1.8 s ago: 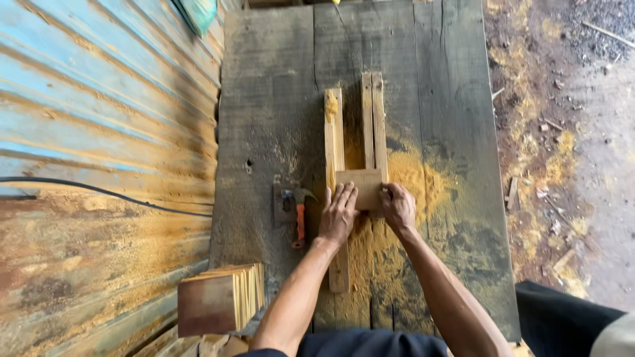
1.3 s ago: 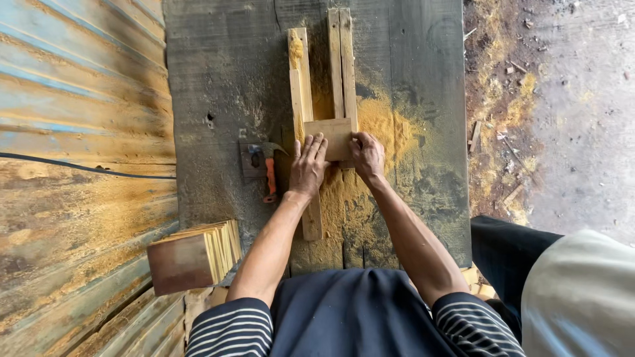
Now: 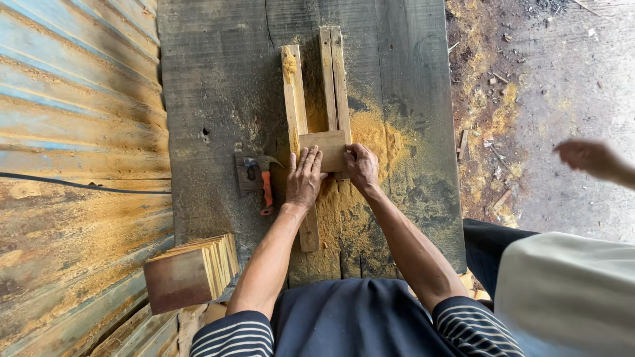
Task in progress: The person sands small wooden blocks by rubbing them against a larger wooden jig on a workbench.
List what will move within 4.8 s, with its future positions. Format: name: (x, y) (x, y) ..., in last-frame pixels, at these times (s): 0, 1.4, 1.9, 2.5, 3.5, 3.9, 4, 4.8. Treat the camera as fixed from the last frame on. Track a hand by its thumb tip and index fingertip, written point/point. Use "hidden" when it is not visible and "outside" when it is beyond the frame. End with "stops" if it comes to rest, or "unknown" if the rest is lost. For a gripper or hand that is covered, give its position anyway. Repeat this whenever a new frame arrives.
light brown square wooden block: (323, 152) (317, 81) (328, 171) (323, 142) (371, 238) stops
dark reddish square wooden block: (178, 282) (178, 282) (178, 282) (178, 282) (181, 275) (307, 180) (332, 167) (322, 96)
left hand: (325, 176)/(320, 152) (320, 89)/(313, 70) (337, 181)/(331, 160) (320, 144)/(325, 131) (209, 293)/(142, 272) (326, 201)/(288, 172) (348, 196)/(316, 163) (314, 106)/(317, 92)
right hand: (345, 154)/(345, 148) (349, 67)/(347, 60) (350, 165)/(350, 156) (341, 135)/(340, 133) (390, 223)/(390, 206) (336, 188)/(336, 178) (345, 173)/(347, 164) (340, 86)/(338, 83)

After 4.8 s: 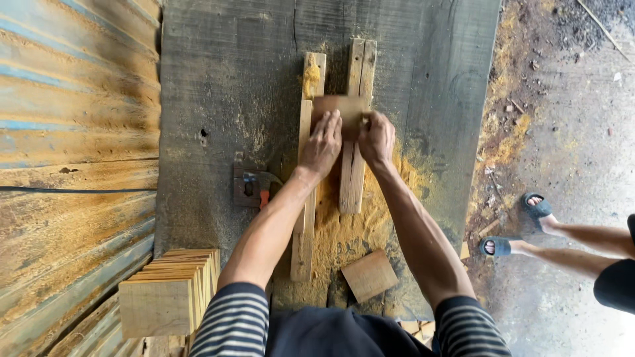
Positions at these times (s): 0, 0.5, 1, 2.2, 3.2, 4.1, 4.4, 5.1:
dark reddish square wooden block: (340, 117) (341, 186) (329, 193) (375, 288) stops
pale square wooden block: (156, 308) (156, 308) (156, 308) (154, 308) (331, 196) (341, 156) (333, 198) (335, 141)
left hand: (332, 136)/(338, 122) (352, 216)/(339, 199) (326, 212)/(331, 201) (191, 348)/(116, 322) (320, 218)/(333, 197) (341, 169)/(339, 168) (335, 226)/(342, 205) (327, 155)/(336, 141)
right hand: (365, 119)/(362, 114) (363, 209)/(363, 193) (351, 205)/(352, 198) (403, 273)/(407, 252) (356, 205)/(354, 197) (353, 190)/(353, 176) (356, 207)/(360, 198) (358, 149)/(356, 148)

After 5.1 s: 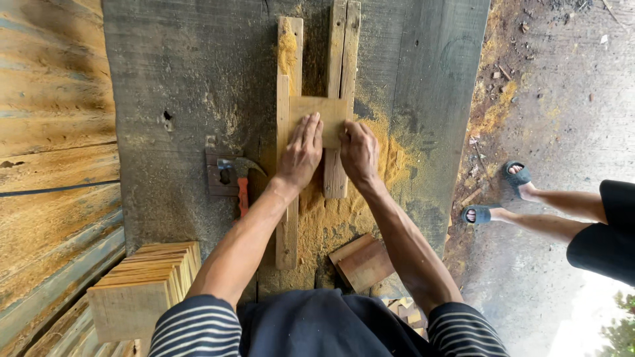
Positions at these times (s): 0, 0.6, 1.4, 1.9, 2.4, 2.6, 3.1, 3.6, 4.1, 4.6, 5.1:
pale square wooden block: (319, 122) (361, 249) (366, 265) (366, 265) (366, 265) (366, 265) (366, 265) (366, 265) (366, 265) hidden hidden
pale square wooden block: (129, 311) (129, 311) (289, 211) (313, 181) (317, 107) (320, 83) (318, 187) (314, 160) (321, 105) (362, 263) (362, 263)
pale square wooden block: hidden hidden (135, 308) (135, 308) (135, 308) (135, 308) (135, 308) (135, 308) (135, 308) (137, 307) (236, 268)
left hand: (310, 139)/(319, 125) (216, 283)/(169, 257) (330, 250)/(287, 213) (309, 204)/(320, 187) (310, 131)/(322, 110) (320, 113)/(326, 95) (322, 221)/(329, 200) (312, 182)/(318, 167) (324, 132)/(330, 121) (176, 333)/(102, 310) outside/(251, 269)
right hand: (345, 131)/(343, 130) (395, 246)/(392, 223) (328, 246)/(327, 220) (338, 196)/(340, 183) (344, 112)/(343, 101) (366, 109)/(368, 89) (344, 200)/(350, 185) (342, 170)/(338, 167) (350, 115)/(356, 94) (394, 263)/(402, 241) (382, 251)/(378, 233)

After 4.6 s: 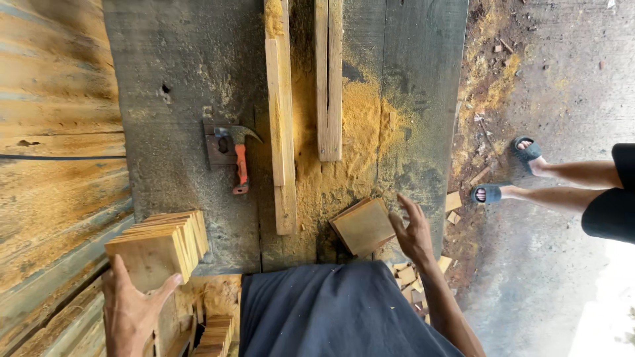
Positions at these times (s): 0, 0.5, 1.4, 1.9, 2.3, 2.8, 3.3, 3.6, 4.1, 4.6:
pale square wooden block: (145, 264) (230, 205) (307, 144) (307, 80) (320, 79) (312, 149) (307, 110) (307, 60) (336, 101) (359, 157)
left hand: (180, 277)/(110, 256) (186, 259)/(239, 188) (306, 160)/(315, 143) (299, 90)/(306, 71) (315, 85)/(310, 91) (307, 164)/(313, 148) (300, 116)/(304, 100) (298, 72)/(305, 53) (337, 126)/(338, 110) (365, 210)/(366, 194)
right hand: (391, 214)/(399, 195) (373, 191)/(369, 175) (336, 144)/(335, 137) (332, 70)/(328, 68) (326, 114)/(330, 84) (336, 150)/(341, 136) (330, 104)/(331, 96) (330, 53)/(329, 48) (372, 134)/(361, 101) (436, 223)/(412, 188)

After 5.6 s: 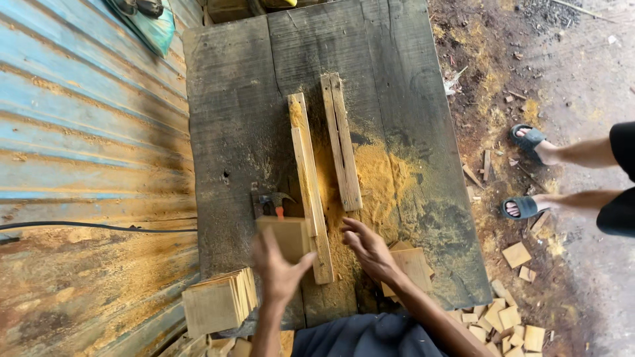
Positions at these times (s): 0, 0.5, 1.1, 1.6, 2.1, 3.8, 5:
pale square wooden block: (284, 239) (331, 201) (325, 159) (316, 129) (339, 215) (367, 201) (406, 265)
pale square wooden block: (210, 308) (210, 308) (210, 308) hidden hidden hidden (334, 209)
left hand: (315, 251)/(270, 221) (334, 222)/(335, 202) (319, 173)/(323, 157) (310, 137)/(313, 144) (328, 232)/(342, 207) (366, 222)/(364, 205) (353, 219)/(313, 190)
right hand: (348, 234)/(343, 218) (353, 198)/(350, 188) (341, 153)/(340, 147) (328, 159)/(326, 136) (357, 210)/(356, 201) (465, 153)/(451, 158) (350, 208)/(352, 188)

